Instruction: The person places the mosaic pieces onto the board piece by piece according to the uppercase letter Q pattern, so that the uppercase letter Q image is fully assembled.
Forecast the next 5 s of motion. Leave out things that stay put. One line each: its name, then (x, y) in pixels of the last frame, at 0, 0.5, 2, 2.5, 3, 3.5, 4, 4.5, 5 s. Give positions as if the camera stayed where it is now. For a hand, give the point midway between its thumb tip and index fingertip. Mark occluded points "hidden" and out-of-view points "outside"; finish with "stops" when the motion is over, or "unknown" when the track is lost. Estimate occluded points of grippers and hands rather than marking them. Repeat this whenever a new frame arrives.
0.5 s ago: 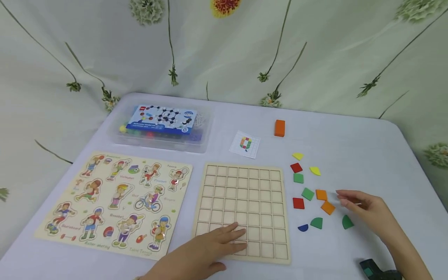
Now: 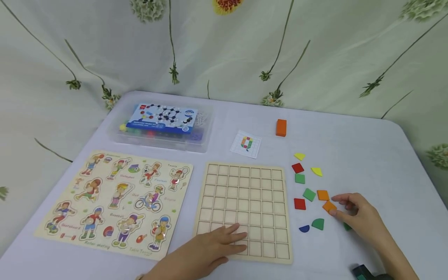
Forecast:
orange square tile: (329, 207) (331, 207) (235, 186) (233, 191) stops
orange square tile: (323, 195) (323, 195) (323, 195) (323, 195) (323, 195) (323, 195) (323, 195) (325, 195) (318, 186)
right hand: (322, 205) (322, 206) (230, 183) (226, 188) (228, 186) (302, 172) (318, 191) (315, 194) (311, 184)

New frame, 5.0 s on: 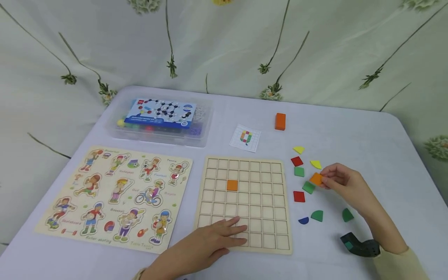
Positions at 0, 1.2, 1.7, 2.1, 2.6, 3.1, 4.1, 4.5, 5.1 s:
orange square tile: (316, 180) (232, 196) stops
green quarter-circle tile: (317, 215) (317, 215) (317, 215) (317, 215) (317, 215) (321, 214) (237, 204) (231, 207) (230, 208)
right hand: (309, 177) (227, 194) (228, 193) (297, 173) (309, 211) (310, 216) (228, 198) (221, 203) (221, 206)

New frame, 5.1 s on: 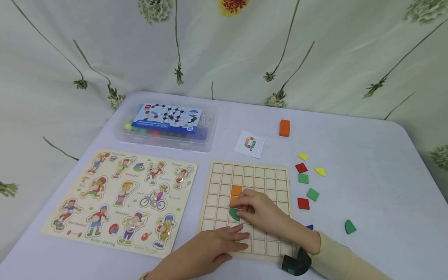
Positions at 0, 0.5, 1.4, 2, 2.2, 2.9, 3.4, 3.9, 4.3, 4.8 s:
green quarter-circle tile: (350, 227) (350, 227) (350, 227) (353, 225) (356, 224) (321, 205) (266, 214) (262, 215) stops
right hand: (225, 211) (237, 206) (341, 225) (344, 226) (346, 226) (303, 203) (255, 215) (250, 216) (253, 216) (254, 215)

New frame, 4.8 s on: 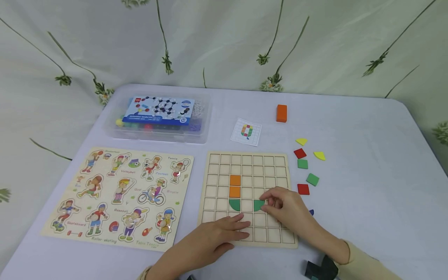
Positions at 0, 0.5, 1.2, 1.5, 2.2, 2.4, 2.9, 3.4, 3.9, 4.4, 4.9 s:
green square tile: (312, 180) (311, 180) (310, 179) (302, 177) (260, 188) (259, 191) stops
right hand: (252, 205) (297, 181) (304, 181) (296, 177) (256, 186) (254, 189) (253, 190) (289, 152) (299, 154) (293, 162) (292, 164)

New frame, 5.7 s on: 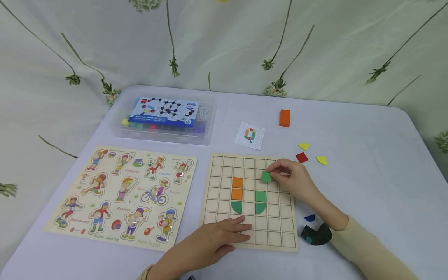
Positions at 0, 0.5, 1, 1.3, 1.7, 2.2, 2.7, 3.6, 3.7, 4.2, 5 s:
green square tile: (266, 177) (262, 183) stops
yellow quarter-circle tile: (322, 160) (322, 160) (322, 160) (322, 160) (322, 160) (322, 160) (322, 159) (313, 151) (305, 150) (269, 165) (260, 174)
right hand: (260, 173) (255, 179) (254, 181) (254, 181) (272, 165) (318, 154) (312, 160) (302, 149) (297, 147) (261, 159) (250, 170)

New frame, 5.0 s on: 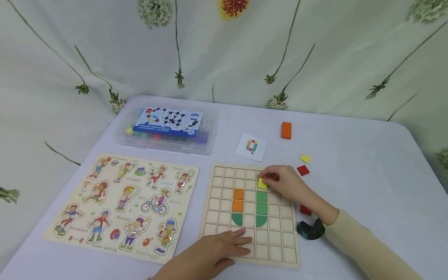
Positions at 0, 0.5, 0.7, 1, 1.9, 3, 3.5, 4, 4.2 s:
yellow quarter-circle tile: (305, 159) (305, 159) (305, 159) (305, 159) (306, 158) (250, 166) (239, 180) stops
right hand: (252, 181) (261, 174) (290, 156) (306, 152) (298, 159) (245, 162) (233, 176) (232, 179) (236, 174)

